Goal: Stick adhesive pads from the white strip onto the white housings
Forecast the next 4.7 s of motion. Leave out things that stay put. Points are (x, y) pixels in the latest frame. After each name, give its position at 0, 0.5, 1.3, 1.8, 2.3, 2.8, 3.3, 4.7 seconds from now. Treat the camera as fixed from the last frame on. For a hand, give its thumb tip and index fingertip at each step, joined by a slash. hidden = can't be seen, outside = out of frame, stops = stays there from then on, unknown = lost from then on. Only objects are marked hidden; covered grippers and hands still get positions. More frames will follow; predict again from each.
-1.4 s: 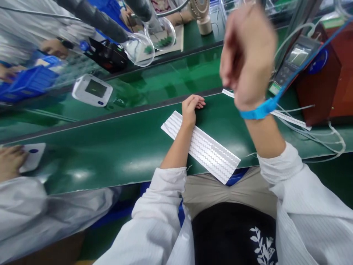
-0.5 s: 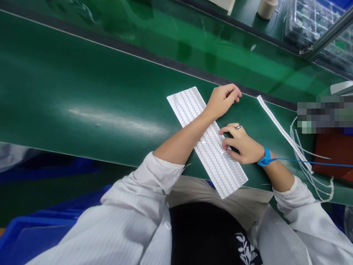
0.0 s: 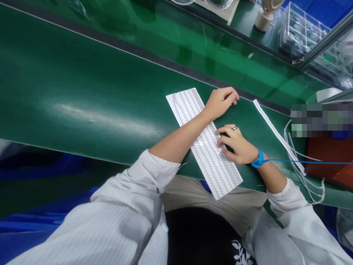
white sheet of adhesive pads: (205, 143) (208, 149) (223, 151) (224, 152) (225, 151) (226, 151) stops
left hand: (235, 94)/(238, 101) (235, 80)/(240, 93) (222, 73)/(226, 86) (218, 72)/(223, 86) unknown
right hand: (224, 150)/(218, 149) (222, 142)/(213, 140) (232, 130)/(225, 124) (231, 129)/(225, 125) (231, 128)/(225, 126) (234, 125)/(232, 117) (237, 118)/(254, 103) (246, 115)/(247, 110)

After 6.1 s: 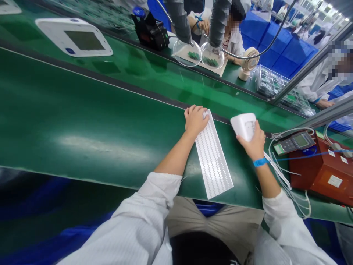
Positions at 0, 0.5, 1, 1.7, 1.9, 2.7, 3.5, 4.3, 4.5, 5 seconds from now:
white plastic device housing: (244, 127) (240, 152) stops
left hand: (207, 115)/(209, 111) (209, 116)/(210, 111) (210, 116)/(212, 112) (210, 117)/(213, 112) (210, 116)/(213, 112) (210, 116)/(213, 112) (210, 116)/(212, 112) (210, 116)/(212, 112) (209, 116)/(212, 112) (233, 137)/(236, 140)
right hand: (238, 137)/(258, 122) (231, 159)/(239, 148) (224, 159)/(221, 159) (224, 158)/(222, 159) (225, 159)/(222, 159) (225, 157)/(222, 159) (225, 160)/(221, 157) (223, 160)/(222, 160) (227, 160)/(225, 159) (239, 146)/(238, 146)

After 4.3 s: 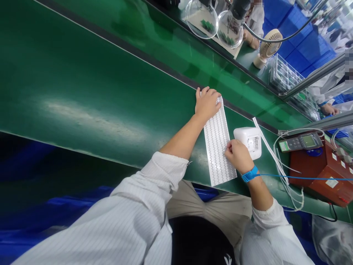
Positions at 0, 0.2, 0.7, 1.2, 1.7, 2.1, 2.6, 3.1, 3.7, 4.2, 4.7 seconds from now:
left hand: (219, 102)/(222, 97) (218, 102)/(221, 98) (242, 128)/(244, 131) (243, 127)/(243, 130) (243, 127)/(241, 131) (243, 127)/(242, 131) (242, 127)/(243, 130) (233, 129)/(246, 128) (239, 131)/(249, 128) (242, 131)/(249, 127) (244, 131)/(250, 127)
right hand: (228, 149)/(227, 150) (232, 150)/(232, 149) (247, 138)/(247, 137) (245, 139)/(245, 138) (245, 139)/(247, 137) (246, 138)/(248, 137) (247, 135)/(247, 137) (227, 155)/(220, 154) (216, 160)/(212, 161) stops

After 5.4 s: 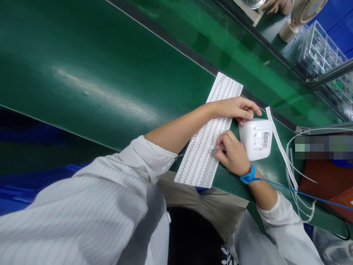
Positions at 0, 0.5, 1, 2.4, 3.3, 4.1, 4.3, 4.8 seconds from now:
left hand: (253, 122)/(261, 118) (254, 122)/(259, 120) (254, 120)/(254, 119) (254, 118)/(259, 117) (257, 115)/(264, 116) stops
right hand: (219, 148)/(216, 148) (256, 159)/(255, 158) (253, 161)/(252, 160) (255, 155)/(249, 142) (218, 154)/(211, 153) stops

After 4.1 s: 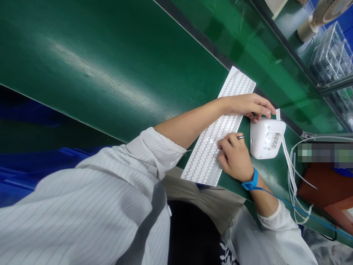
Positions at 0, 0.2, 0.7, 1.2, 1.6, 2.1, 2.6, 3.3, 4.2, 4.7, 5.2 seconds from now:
white plastic device housing: (267, 138) (267, 138) (267, 138) (267, 138) (268, 138) (268, 138) (268, 137) (262, 151) (249, 146) (246, 144) (246, 144)
left hand: (272, 116)/(277, 117) (272, 116)/(277, 117) (271, 116)/(276, 117) (271, 118)/(276, 118) (271, 118)/(276, 119) (271, 118)/(277, 119) (267, 127)/(278, 122) (262, 135)/(261, 133) unknown
right hand: (222, 152)/(218, 152) (224, 152)/(220, 153) (224, 152)/(219, 153) (224, 150)/(220, 152) (224, 149)/(219, 150) (224, 149)/(220, 152) (240, 152)/(237, 155) (277, 140)/(273, 143) (254, 130)/(261, 135) (252, 128)/(260, 132) (256, 130)/(262, 134)

